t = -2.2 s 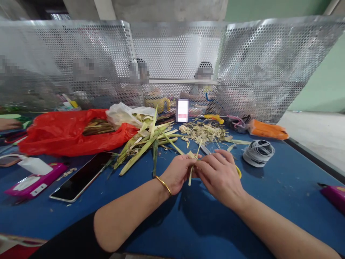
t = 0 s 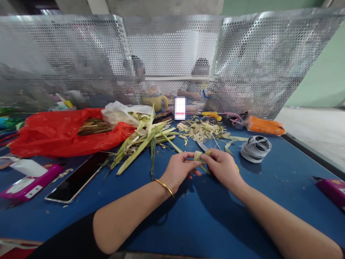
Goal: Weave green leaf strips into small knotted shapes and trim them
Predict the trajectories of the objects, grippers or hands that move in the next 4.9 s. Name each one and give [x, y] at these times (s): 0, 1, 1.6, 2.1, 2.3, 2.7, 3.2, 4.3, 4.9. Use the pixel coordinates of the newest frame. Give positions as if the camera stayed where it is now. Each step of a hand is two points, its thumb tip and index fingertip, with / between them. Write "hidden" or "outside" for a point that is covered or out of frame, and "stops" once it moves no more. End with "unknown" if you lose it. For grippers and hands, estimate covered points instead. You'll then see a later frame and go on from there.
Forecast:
knotted green leaf strips: [198, 158] [196, 157] [199, 165] [205, 170] [205, 170] [203, 166] [198, 164] [194, 154] [193, 157]
left hand: [204, 163]/[202, 158] [199, 159]/[198, 156] [198, 169]/[204, 171] [207, 176]/[209, 178] [214, 177]/[207, 181] [208, 170]/[206, 175] [210, 168]/[202, 175] [199, 155]/[196, 159] [198, 153]/[195, 158]
right hand: [201, 155]/[206, 165] [200, 157]/[201, 163] [198, 160]/[198, 161] [203, 152]/[206, 158] [200, 155]/[203, 160] [202, 151]/[204, 156] [202, 153]/[207, 160] [195, 175]/[194, 182] [199, 159]/[203, 165]

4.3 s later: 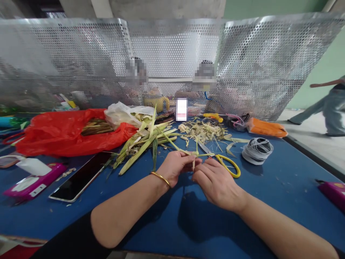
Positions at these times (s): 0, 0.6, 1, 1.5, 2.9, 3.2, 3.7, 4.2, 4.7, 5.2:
knotted green leaf strips: [196, 155] [195, 158] [194, 159] [199, 165] [199, 166] [200, 164] [195, 153] [193, 155] [195, 159] [198, 165]
left hand: [201, 156]/[198, 160] [200, 154]/[197, 159] [197, 156]/[196, 158] [206, 167]/[202, 172] [205, 158]/[202, 171] [206, 161]/[202, 170] [202, 156]/[202, 155] [198, 158]/[198, 154] [198, 158]/[197, 163] [204, 162]/[200, 171]
right hand: [197, 176]/[196, 183] [201, 160]/[205, 167] [198, 165]/[204, 178] [203, 153]/[207, 161] [202, 154]/[204, 160] [208, 148]/[207, 153] [195, 164]/[199, 176] [202, 156]/[203, 157] [199, 166]/[204, 177] [203, 154]/[207, 161]

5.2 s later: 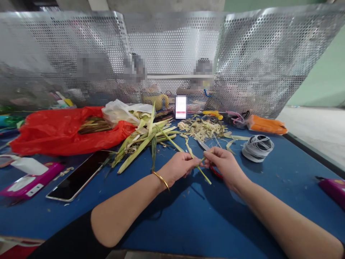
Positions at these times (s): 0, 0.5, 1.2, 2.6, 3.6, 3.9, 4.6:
knotted green leaf strips: [198, 163] [201, 174] [198, 166] [195, 156] [196, 153] [197, 155] [205, 179]
left hand: [203, 160]/[200, 169] [207, 171]/[207, 179] [205, 157]/[201, 169] [201, 154]/[199, 159] [200, 154]/[200, 151] [202, 155]/[200, 154] [210, 172]/[207, 183]
right hand: [202, 152]/[206, 158] [197, 160]/[199, 165] [201, 155]/[206, 164] [204, 156]/[206, 164] [209, 150]/[207, 147] [204, 153]/[207, 162] [203, 156]/[206, 161]

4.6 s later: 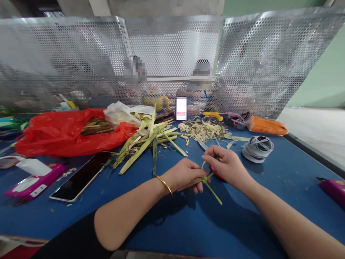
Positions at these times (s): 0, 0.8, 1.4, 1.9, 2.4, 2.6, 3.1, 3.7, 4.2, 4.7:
knotted green leaf strips: [205, 179] [200, 151] [195, 153] [198, 155] [200, 162] [200, 166] [201, 171] [198, 158] [198, 156] [200, 156]
left hand: [211, 173]/[208, 184] [198, 147]/[198, 152] [194, 147]/[204, 150] [199, 153]/[201, 153] [203, 158]/[205, 159] [206, 161]/[203, 169] [203, 167]/[204, 175] [203, 158]/[205, 160] [205, 160]/[207, 157] [202, 161]/[206, 156]
right hand: [203, 157]/[206, 162] [204, 153]/[204, 160] [203, 157]/[204, 165] [204, 156]/[207, 166] [200, 159]/[198, 165] [213, 143]/[207, 146] [207, 154]/[207, 157] [202, 160]/[201, 163] [197, 171]/[193, 172] [204, 157]/[204, 160]

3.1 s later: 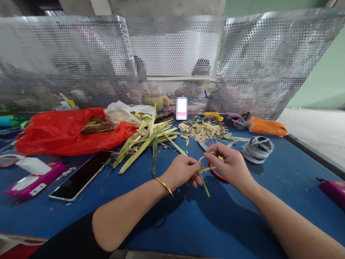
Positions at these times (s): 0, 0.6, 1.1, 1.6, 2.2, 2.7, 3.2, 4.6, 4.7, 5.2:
knotted green leaf strips: [201, 171] [198, 158] [198, 156] [201, 156] [195, 157] [192, 155] [202, 163] [199, 160] [199, 160] [201, 170]
left hand: [203, 167]/[204, 175] [203, 158]/[205, 160] [205, 161]/[207, 157] [202, 161]/[206, 156] [198, 157]/[199, 153] [197, 157]/[195, 152] [207, 167]/[205, 169] [200, 165]/[199, 160] [200, 166]/[200, 161] [203, 170]/[204, 174]
right hand: [207, 154]/[207, 157] [202, 160]/[201, 163] [197, 171]/[193, 172] [204, 157]/[204, 160] [201, 157]/[202, 157] [200, 165]/[191, 165] [204, 157]/[203, 161] [201, 161]/[203, 162] [201, 161]/[204, 159] [199, 161]/[203, 165]

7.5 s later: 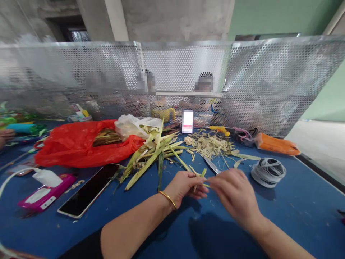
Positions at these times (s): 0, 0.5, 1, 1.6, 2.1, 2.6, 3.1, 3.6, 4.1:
knotted green leaf strips: [201, 178] [204, 175] [202, 179] [200, 177] [201, 182] [204, 188] [212, 200] [209, 187] [206, 177]
left hand: [211, 180]/[206, 184] [213, 178]/[211, 184] [207, 176]/[205, 178] [206, 177]/[202, 175] [207, 171]/[206, 183] [213, 188]/[209, 194] [219, 196]/[206, 208] [213, 178]/[213, 190] [206, 171]/[208, 180]
right hand: [214, 184]/[207, 181] [209, 192]/[202, 191] [206, 202]/[196, 200] [208, 186]/[211, 196] [207, 175]/[208, 181] [210, 177]/[213, 186] [209, 180]/[211, 188] [209, 174]/[213, 182] [212, 170]/[207, 178]

